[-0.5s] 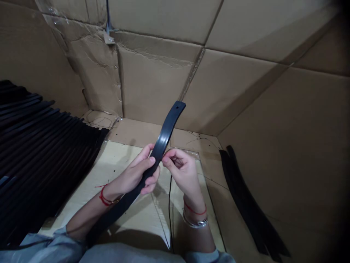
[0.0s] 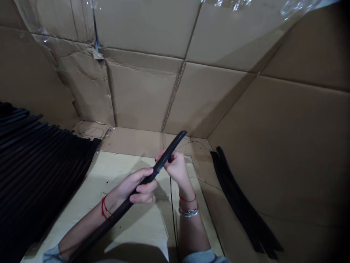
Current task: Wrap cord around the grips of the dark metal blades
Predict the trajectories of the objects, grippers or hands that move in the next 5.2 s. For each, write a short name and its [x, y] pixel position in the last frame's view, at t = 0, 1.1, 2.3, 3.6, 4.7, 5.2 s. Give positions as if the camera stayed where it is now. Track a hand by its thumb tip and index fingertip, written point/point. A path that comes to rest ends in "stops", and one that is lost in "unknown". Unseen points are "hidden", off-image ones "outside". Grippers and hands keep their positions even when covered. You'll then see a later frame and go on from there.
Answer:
curved dark metal blade: [147, 180] [130, 165] [165, 212] [133, 185] [157, 195] [129, 170]
thin black cord: [171, 188] [170, 180] [153, 170] hidden [195, 195] [186, 175]
left hand: [154, 171]/[151, 185] [141, 151]/[142, 153] [174, 203]/[175, 193] [133, 178]/[144, 175] [168, 185]/[168, 189] [137, 155]/[143, 153]
right hand: [154, 158]/[157, 160] [158, 179]/[164, 180] [151, 154]/[159, 160] unknown

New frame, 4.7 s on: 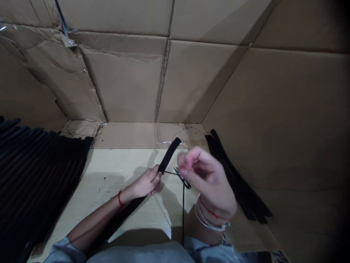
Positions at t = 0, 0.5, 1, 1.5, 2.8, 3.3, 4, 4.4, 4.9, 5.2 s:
curved dark metal blade: [153, 183] [119, 163] [103, 162] [114, 164] [129, 154] [132, 151] [132, 153] [129, 159] stops
thin black cord: [183, 179] [175, 161] [169, 164] [163, 163] [149, 190] [149, 198] [152, 202] [150, 195] stops
left hand: [163, 172]/[163, 176] [125, 147]/[132, 145] [105, 149]/[118, 143] [116, 150]/[127, 151] [135, 151]/[127, 147] [132, 154]/[134, 152] [132, 156]/[137, 158] [127, 151]/[128, 143] [128, 151]/[127, 146] [137, 158]/[132, 151]
right hand: [179, 164]/[188, 167] [171, 152]/[200, 160] [166, 157]/[182, 158] [153, 145]/[156, 146] [136, 146]/[132, 150] [135, 149]/[130, 155] [136, 148]/[133, 154] [137, 148]/[134, 154] [135, 151]/[133, 158] [137, 149]/[134, 158]

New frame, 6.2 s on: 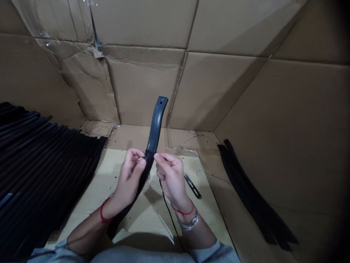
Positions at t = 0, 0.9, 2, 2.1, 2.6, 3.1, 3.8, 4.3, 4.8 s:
thin black cord: [164, 196] [165, 189] [171, 203] [171, 203] [162, 190] [171, 195] [164, 191] [169, 192] [164, 167]
left hand: [146, 157]/[145, 157] [146, 156]/[145, 175] [153, 160]/[153, 155] [152, 160]/[152, 157] [146, 155]/[149, 160] [148, 152]/[157, 170] [149, 156]/[140, 187] [142, 149]/[143, 176] [139, 148]/[138, 175]
right hand: [155, 153]/[154, 157] [151, 154]/[153, 152] [156, 151]/[154, 158] [154, 152]/[153, 158] [154, 152]/[151, 152] [153, 152]/[155, 156] [150, 162]/[146, 157] [152, 156]/[150, 164] [152, 158]/[148, 160]

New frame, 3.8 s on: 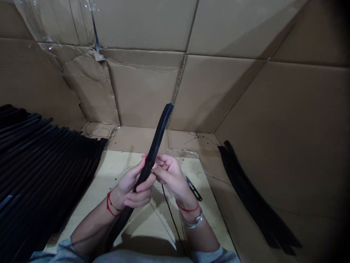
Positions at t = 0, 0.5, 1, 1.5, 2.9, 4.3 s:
thin black cord: [164, 194] [168, 195] [164, 169] [164, 169] [165, 190] [169, 200]
left hand: [149, 159]/[140, 190] [142, 151]/[143, 179] [139, 151]/[138, 177] [141, 154]/[140, 181] [144, 156]/[152, 168] [148, 155]/[150, 175]
right hand: [150, 164]/[146, 160] [152, 158]/[150, 166] [152, 160]/[148, 162] [153, 158]/[151, 162] [155, 155]/[153, 154] [150, 159]/[154, 163]

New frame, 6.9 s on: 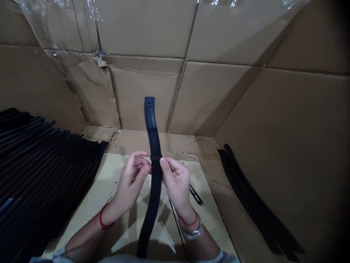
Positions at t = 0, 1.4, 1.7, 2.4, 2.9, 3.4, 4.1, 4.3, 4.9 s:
curved dark metal blade: [156, 171] [144, 169] [146, 171] [147, 170] [145, 172] [148, 177] [146, 167] [144, 170] [146, 173]
thin black cord: [172, 206] [165, 194] [164, 195] [169, 194] [169, 199] [165, 197] [165, 196] [164, 195] [170, 197]
left hand: [151, 164]/[149, 159] [144, 159]/[145, 166] [147, 159]/[154, 166] [151, 162]/[155, 168] [145, 157]/[149, 180] [146, 161]/[150, 192] [145, 162]/[147, 168] [144, 160]/[147, 166] [151, 163]/[150, 173]
right hand: [160, 157]/[152, 162] [153, 160]/[151, 158] [152, 163]/[146, 155] [159, 157]/[157, 156] [154, 160]/[153, 161] [151, 169]/[145, 163] [154, 160]/[150, 161] [154, 161]/[150, 156] [155, 159]/[154, 159]

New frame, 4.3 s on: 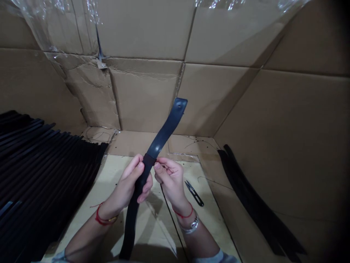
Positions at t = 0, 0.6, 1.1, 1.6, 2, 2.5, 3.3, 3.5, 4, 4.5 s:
thin black cord: [165, 197] [171, 199] [172, 206] [174, 206] [167, 199] [167, 200] [167, 197] [168, 197] [166, 199] [172, 205]
left hand: [145, 162]/[147, 168] [151, 165]/[150, 175] [147, 162]/[154, 175] [149, 162]/[154, 180] [148, 161]/[152, 179] [151, 168]/[151, 170] [156, 164]/[155, 166] [154, 163]/[154, 169] [145, 160]/[144, 181] [150, 159]/[150, 181]
right hand: [154, 163]/[150, 158] [155, 161]/[154, 161] [153, 164]/[155, 163] [156, 163]/[157, 163] [153, 164]/[147, 161] [151, 162]/[150, 162] [154, 160]/[152, 154] [152, 160]/[151, 154] [151, 164]/[146, 169] [152, 163]/[150, 173]

